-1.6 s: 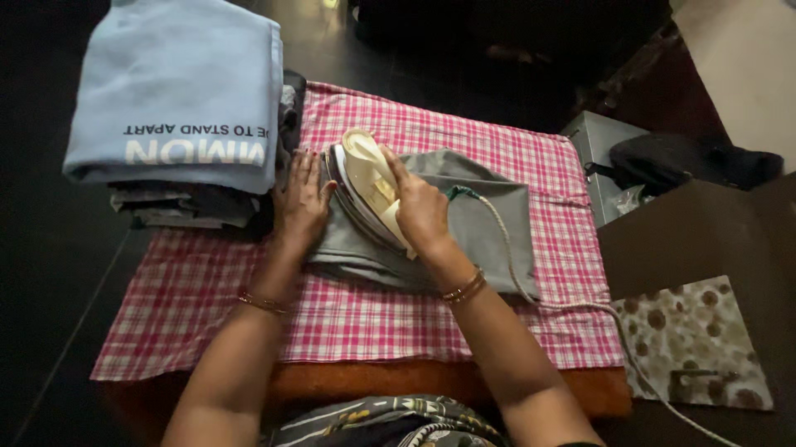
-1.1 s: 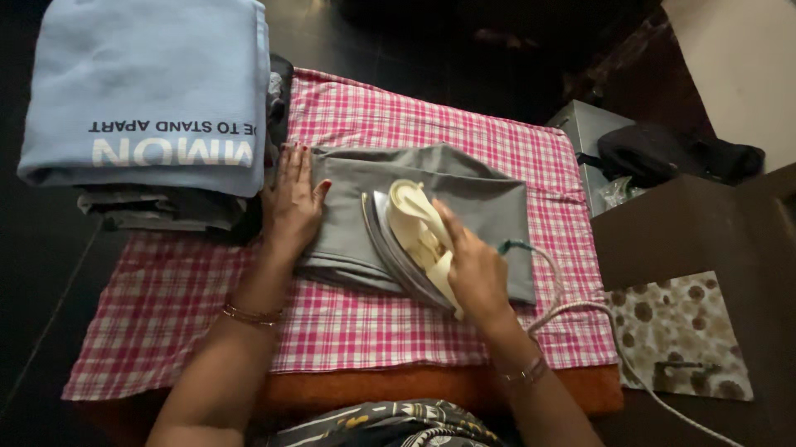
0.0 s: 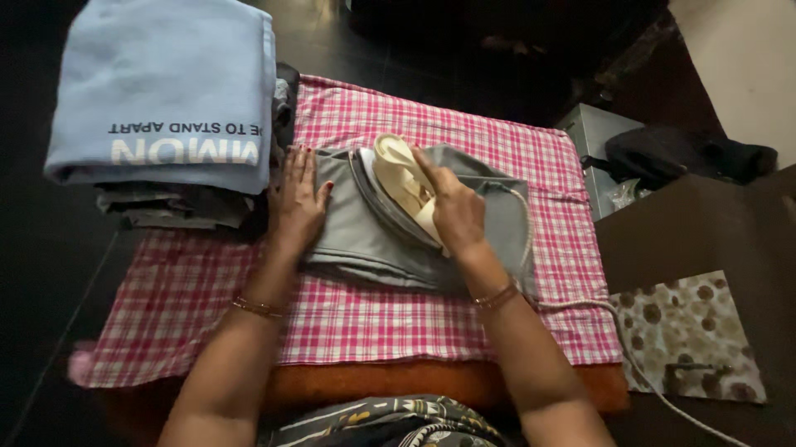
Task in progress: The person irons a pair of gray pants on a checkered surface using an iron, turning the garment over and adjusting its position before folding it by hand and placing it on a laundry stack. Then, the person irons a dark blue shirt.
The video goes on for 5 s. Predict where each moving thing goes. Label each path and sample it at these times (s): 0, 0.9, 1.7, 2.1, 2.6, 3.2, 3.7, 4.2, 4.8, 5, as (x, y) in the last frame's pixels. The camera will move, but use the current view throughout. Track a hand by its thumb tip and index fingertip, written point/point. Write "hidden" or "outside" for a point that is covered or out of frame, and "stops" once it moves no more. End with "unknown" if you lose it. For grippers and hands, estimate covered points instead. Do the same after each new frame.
cream electric iron: (398, 192) (424, 186) (461, 206) (483, 242) (494, 204) (529, 272) (520, 213) (507, 289) (354, 274) (385, 280)
left hand: (329, 184)/(309, 150) (330, 185)/(309, 149) (330, 188)/(310, 152) (329, 188)/(310, 152) (331, 187)/(311, 152) (331, 190)/(311, 153) (330, 187)/(309, 151) (332, 189)/(311, 154) (299, 170)/(311, 151) (327, 195)/(314, 159)
right hand: (447, 181)/(417, 149) (446, 181)/(425, 135) (481, 194)/(469, 155) (507, 240)/(496, 196) (519, 197)/(509, 159) (566, 271)/(549, 221) (541, 215)/(533, 165) (537, 289)/(528, 259) (372, 274)/(363, 243) (406, 278)/(398, 251)

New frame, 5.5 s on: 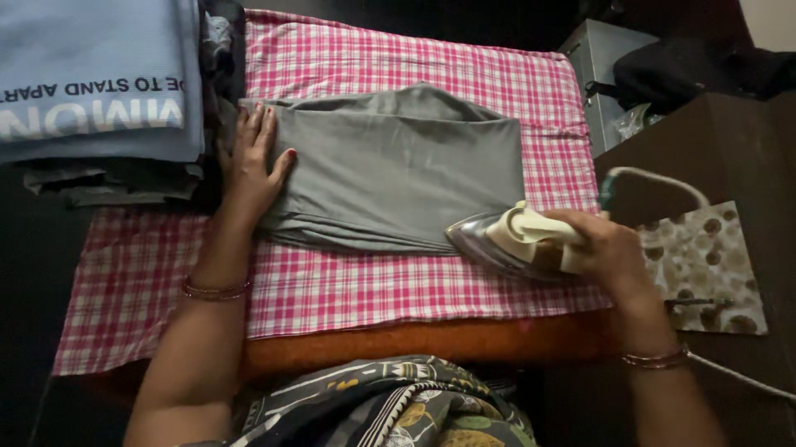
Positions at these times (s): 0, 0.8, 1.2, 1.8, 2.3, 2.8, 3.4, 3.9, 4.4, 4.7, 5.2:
cream electric iron: (520, 243) (312, 235) (409, 247) (607, 230) (632, 215) (635, 225) stops
gray pants: (383, 171) (383, 171) (383, 171) (383, 171) (383, 171) (383, 171) (383, 171) (382, 170) (417, 194) (410, 207) (350, 184)
left hand: (293, 153)/(270, 109) (245, 121)/(264, 99) (305, 171)/(289, 124) (277, 165)/(276, 143) (207, 230)/(187, 205) (210, 218)/(195, 203) (226, 210)/(231, 197) (267, 188)/(239, 175) (289, 197)/(266, 178) (299, 224)/(254, 156) (278, 200)/(303, 185)
right hand: (541, 242)/(546, 212) (347, 223)/(336, 196) (429, 238)/(434, 216) (635, 247)/(651, 227) (608, 217)/(626, 199) (625, 263)/(644, 243) (529, 284)/(518, 260) (510, 218)/(506, 210) (574, 212)/(553, 190) (562, 216)/(538, 196) (348, 205)/(343, 187)

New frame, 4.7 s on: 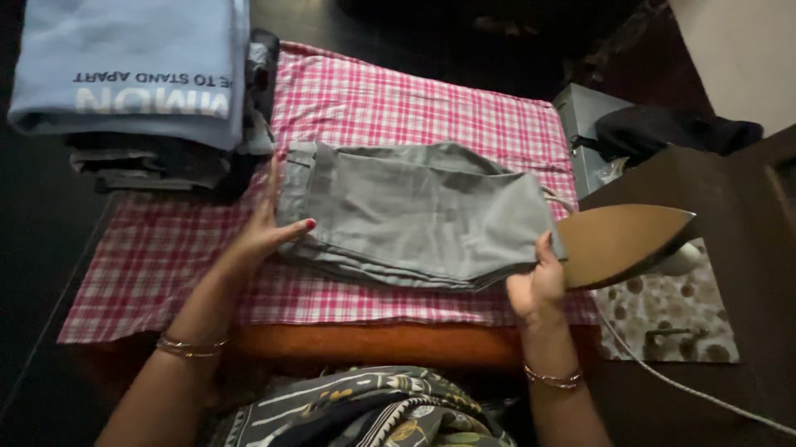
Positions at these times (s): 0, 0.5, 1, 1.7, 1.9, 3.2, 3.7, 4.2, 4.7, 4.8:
gray pants: (414, 215) (361, 192) (357, 197) (361, 198) (360, 190) (414, 189) (405, 196) (404, 195) (401, 188) (400, 186)
left hand: (312, 223)/(279, 160) (296, 200)/(317, 192) (277, 180)/(308, 196) (315, 203)/(301, 173) (326, 194)/(327, 165) (389, 202)/(382, 169) (340, 207)/(328, 201) (350, 168)/(328, 149) (359, 123)/(347, 115) (360, 121)/(346, 111)
right hand: (549, 231)/(528, 215) (358, 208)/(354, 195) (280, 241)/(290, 194) (433, 181)/(437, 167) (429, 167)/(436, 157) (406, 206)/(416, 171) (474, 176)/(488, 157) (461, 162)/(466, 157) (464, 145)/(467, 138) (458, 139)/(465, 134)

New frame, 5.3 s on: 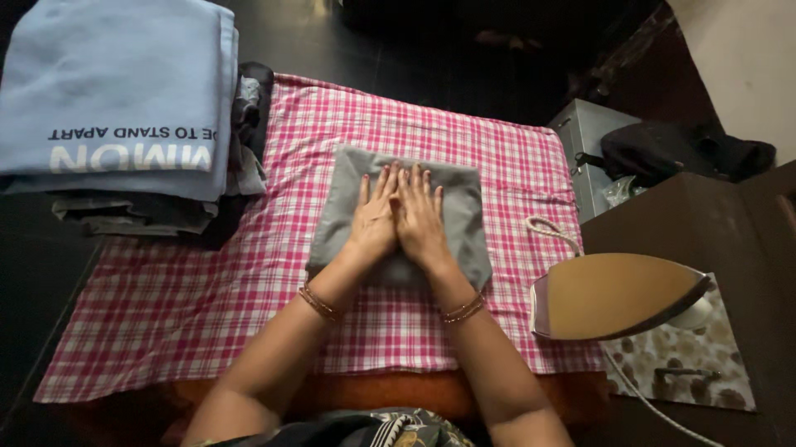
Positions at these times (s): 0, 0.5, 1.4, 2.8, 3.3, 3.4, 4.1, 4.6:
cream electric iron: (619, 296) (619, 296) (619, 296) (428, 206) (442, 229) (438, 212) (419, 230) (398, 216)
left hand: (398, 207)/(403, 171) (373, 184)/(367, 154) (449, 244)/(458, 211) (363, 236)/(361, 205) (363, 240)/(361, 205) (364, 239)/(361, 203) (362, 239)/(352, 201) (350, 227)/(338, 195)
right hand: (393, 196)/(403, 166) (439, 185)/(455, 159) (635, 312)/(654, 301) (450, 204)/(440, 154) (467, 229)/(464, 178) (462, 207)/(460, 159) (437, 224)/(429, 178) (419, 211)/(405, 159)

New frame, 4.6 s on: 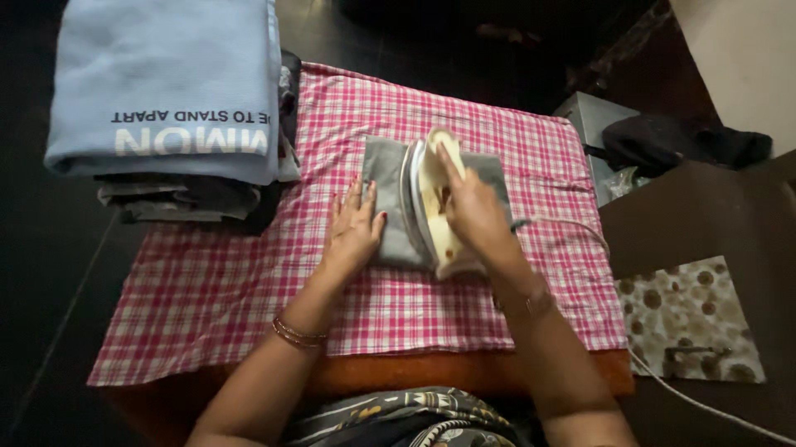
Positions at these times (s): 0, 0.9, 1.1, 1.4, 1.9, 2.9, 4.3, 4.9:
cream electric iron: (434, 202) (405, 195) (403, 195) (405, 164) (421, 202) (451, 172) (472, 207) (484, 180)
left hand: (383, 214)/(370, 183) (421, 196)/(398, 158) (428, 186)/(424, 134) (419, 160)/(416, 107) (430, 201)/(426, 146) (461, 164)/(458, 114) (494, 198)/(476, 150) (421, 190)/(410, 157)
right hand: (455, 197)/(442, 146) (425, 212)/(423, 168) (507, 197)/(497, 172) (475, 219)/(472, 192) (474, 214)/(478, 192) (495, 207)/(486, 185) (560, 203)/(567, 178) (487, 183)/(514, 137)

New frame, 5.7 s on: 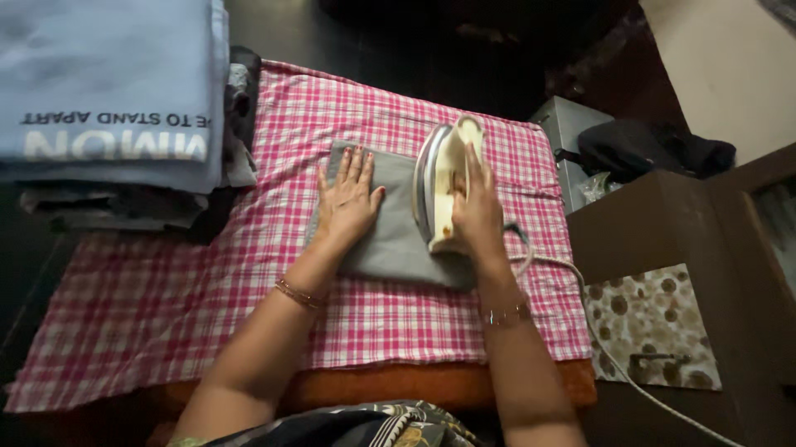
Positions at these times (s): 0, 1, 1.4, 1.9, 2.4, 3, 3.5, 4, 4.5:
cream electric iron: (450, 186) (418, 179) (411, 251) (386, 175) (362, 214) (437, 246) (472, 184) (520, 295) (517, 296)
gray pants: (394, 216) (394, 216) (394, 216) (394, 216) (394, 216) (394, 216) (394, 216) (400, 220) (431, 172)
left hand: (381, 190)/(367, 154) (370, 199)/(360, 163) (354, 202)/(351, 171) (338, 183)/(330, 156) (320, 174)/(313, 147) (349, 194)/(319, 159) (345, 190)/(314, 161) (358, 182)/(325, 167) (412, 98)/(408, 88)
right hand: (463, 194)/(474, 141) (436, 190)/(433, 130) (440, 268)/(425, 210) (408, 182)/(396, 125) (394, 220)/(367, 169) (466, 259)/(455, 209) (499, 194)/(500, 140) (546, 307)/(545, 255) (540, 301)/(560, 253)

